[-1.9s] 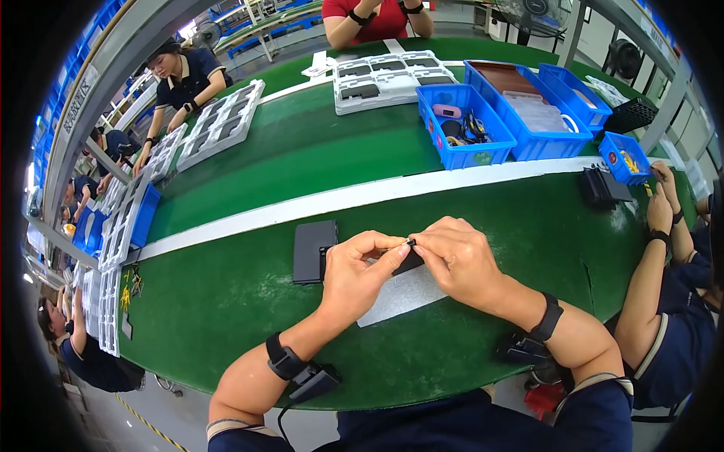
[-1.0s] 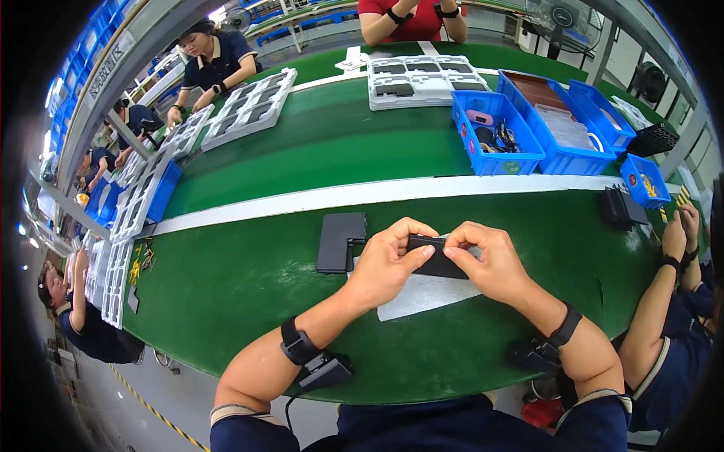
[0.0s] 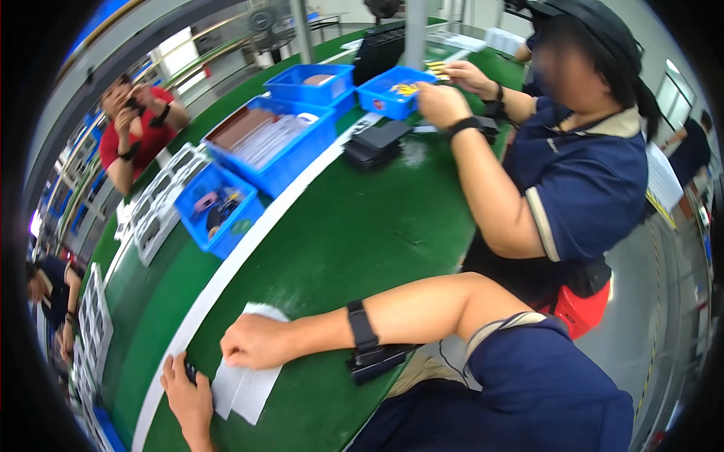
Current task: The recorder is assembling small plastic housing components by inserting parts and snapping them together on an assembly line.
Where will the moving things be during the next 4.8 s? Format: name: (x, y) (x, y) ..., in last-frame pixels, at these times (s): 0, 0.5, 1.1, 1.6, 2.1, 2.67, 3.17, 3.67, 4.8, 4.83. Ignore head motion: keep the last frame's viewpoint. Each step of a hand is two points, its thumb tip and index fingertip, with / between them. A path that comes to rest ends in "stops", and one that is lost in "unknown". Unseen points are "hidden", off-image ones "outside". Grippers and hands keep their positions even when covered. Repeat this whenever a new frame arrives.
black L-shaped flat component: (191, 374) hidden hidden hidden hidden hidden hidden hidden (171, 434) (171, 434)
small stack of black L-shaped components: (192, 379) hidden hidden hidden hidden hidden hidden hidden (174, 435) (174, 435)
left hand: (196, 378)/(180, 357) (174, 398)/(159, 370) (188, 389)/(155, 358) (269, 355)/(246, 320) (241, 346)/(238, 325) (240, 349)/(227, 318) (226, 348)/(223, 325) (236, 347)/(223, 319) (243, 335)/(240, 313) (240, 334)/(238, 312)
right hand: (233, 363)/(235, 361) (224, 359)/(223, 360) (215, 362)/(216, 362) (215, 364)/(213, 360) (226, 371)/(224, 364) (233, 371)/(231, 361) (236, 374)/(236, 366) (242, 366)/(244, 367) (240, 337)/(241, 337) (233, 323)/(236, 322)

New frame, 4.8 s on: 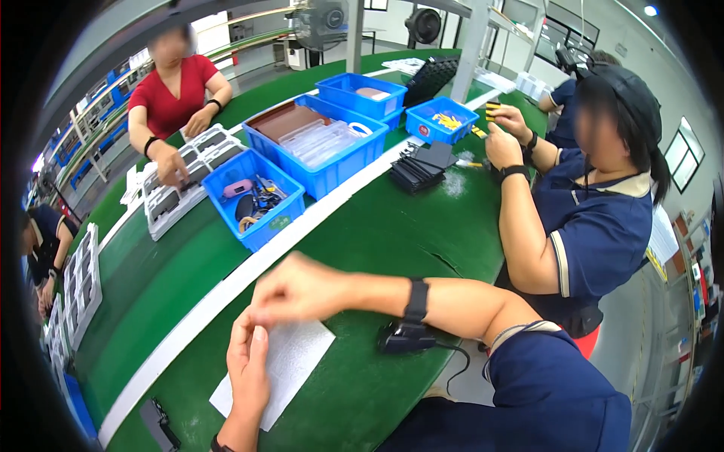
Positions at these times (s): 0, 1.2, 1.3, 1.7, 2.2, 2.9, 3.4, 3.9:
tall stack of black L-shaped components: (422, 167) (392, 187) (372, 200) (334, 238) (321, 243) (324, 244) (310, 250) (306, 246)
black L-shaped flat component: hidden hidden hidden hidden hidden (318, 235) (307, 242) (302, 236)
left hand: (263, 330)/(261, 307) (286, 327)/(275, 299) (284, 329)/(272, 301) (289, 328)/(278, 302) (323, 257)/(291, 245) (302, 246)/(291, 225) (288, 275)/(268, 255) (255, 351)/(244, 323)
right hand: (261, 318)/(262, 317) (409, 153)/(404, 164) (387, 163)/(385, 174) (355, 192)/(357, 187) (336, 218)/(339, 204) (337, 227)/(336, 214) (327, 279)/(321, 228) (326, 276)/(290, 223)

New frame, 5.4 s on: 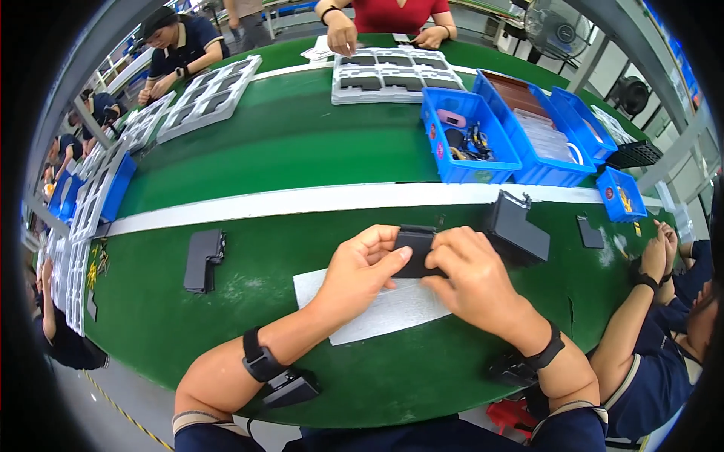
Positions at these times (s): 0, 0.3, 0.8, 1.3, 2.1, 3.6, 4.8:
black L-shaped flat component: (419, 253) (426, 267) (427, 268) (425, 267) (425, 274) (414, 260) (344, 255)
black L-shaped flat component: (518, 225) (518, 225) (518, 225) (518, 225) (518, 225) (518, 225) (506, 216)
left hand: (407, 250)/(408, 238) (414, 256)/(416, 247) (412, 257)/(417, 247) (405, 246)/(415, 242) (419, 265)/(421, 261) (408, 257)/(410, 240) (353, 239)/(352, 207)
right hand: (432, 279)/(437, 268) (434, 254)/(439, 241) (443, 258)/(439, 251) (450, 259)/(444, 253) (441, 262)/(446, 264) (429, 259)/(434, 247) (484, 240)/(506, 219)

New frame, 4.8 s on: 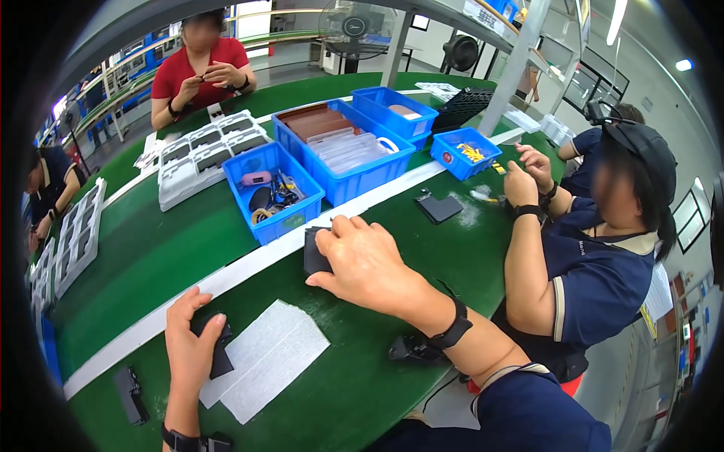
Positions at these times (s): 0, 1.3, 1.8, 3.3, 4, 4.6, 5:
black L-shaped flat component: (216, 346) (185, 357) stops
black L-shaped flat component: (320, 250) (263, 322) (268, 331) (267, 335) (260, 336) (259, 330) (261, 337)
left hand: (220, 328)/(206, 301) (256, 322)/(250, 303) (260, 325)/(257, 318) (260, 325)/(264, 320) (264, 327)/(264, 323) (264, 325)/(259, 311) (263, 328)/(260, 311)
right hand: (319, 277)/(329, 248) (294, 335)/(286, 322) (278, 316)/(272, 305) (280, 318)/(276, 312) (277, 324)/(266, 315) (277, 317)/(279, 309) (282, 321)/(280, 317)

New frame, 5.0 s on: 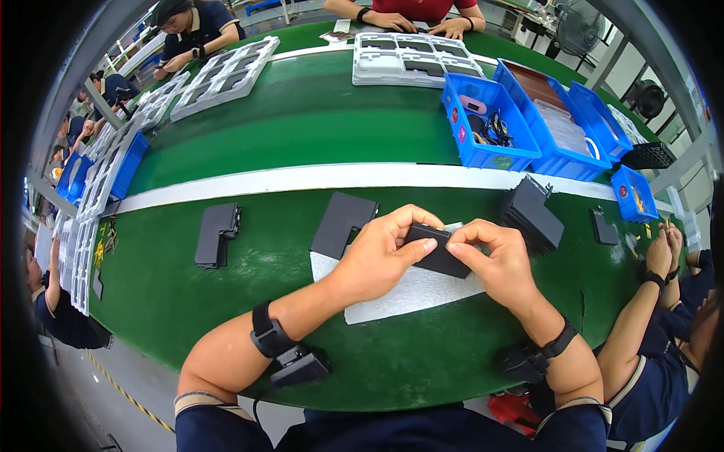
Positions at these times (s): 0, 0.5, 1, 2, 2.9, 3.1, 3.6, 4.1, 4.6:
black L-shaped flat component: (437, 250) (348, 217) (360, 211) (340, 224) stops
black L-shaped flat component: (535, 211) (535, 211) (533, 201) (533, 203) (450, 247) (448, 249) (454, 250) stops
left hand: (431, 242)/(435, 224) (370, 191)/(361, 190) (362, 222)/(360, 198) (430, 249)/(433, 234) (435, 233)/(431, 226) (434, 235)/(432, 231) (429, 232)/(432, 229) (439, 243)/(437, 240) (442, 245)/(436, 244)
right hand: (453, 245)/(452, 240) (496, 214)/(497, 208) (516, 221)/(536, 210) (527, 230)/(547, 213) (460, 237)/(468, 226) (465, 238)/(461, 231) (468, 238)/(465, 229) (465, 241)/(470, 245) (455, 249)/(454, 240)

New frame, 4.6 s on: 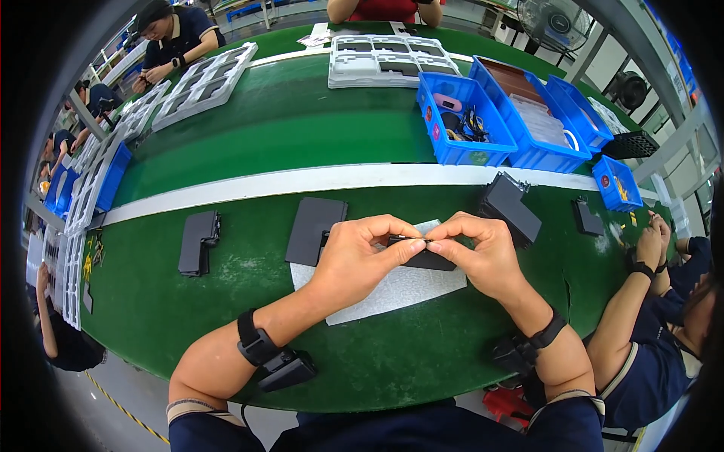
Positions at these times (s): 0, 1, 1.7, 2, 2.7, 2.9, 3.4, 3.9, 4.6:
black L-shaped flat component: (424, 253) (411, 240) (409, 247) (325, 223) (314, 231) stops
black L-shaped flat component: (512, 205) (512, 205) (512, 205) (502, 195) (506, 196) (468, 203) (427, 247) (429, 249) (430, 254)
left hand: (418, 244)/(413, 242) (408, 236)/(404, 226) (406, 240)/(407, 216) (350, 182)/(345, 188) (362, 195)/(354, 182) (412, 233)/(407, 206) (412, 233)/(412, 225) (403, 228)/(410, 226) (414, 233)/(421, 241)
right hand: (432, 246)/(430, 237) (425, 240)/(429, 221) (427, 245)/(432, 236) (491, 213)/(509, 202) (506, 224)/(524, 208) (471, 235)/(483, 219) (437, 232)/(448, 224) (450, 236)/(436, 226) (441, 244)/(447, 239)

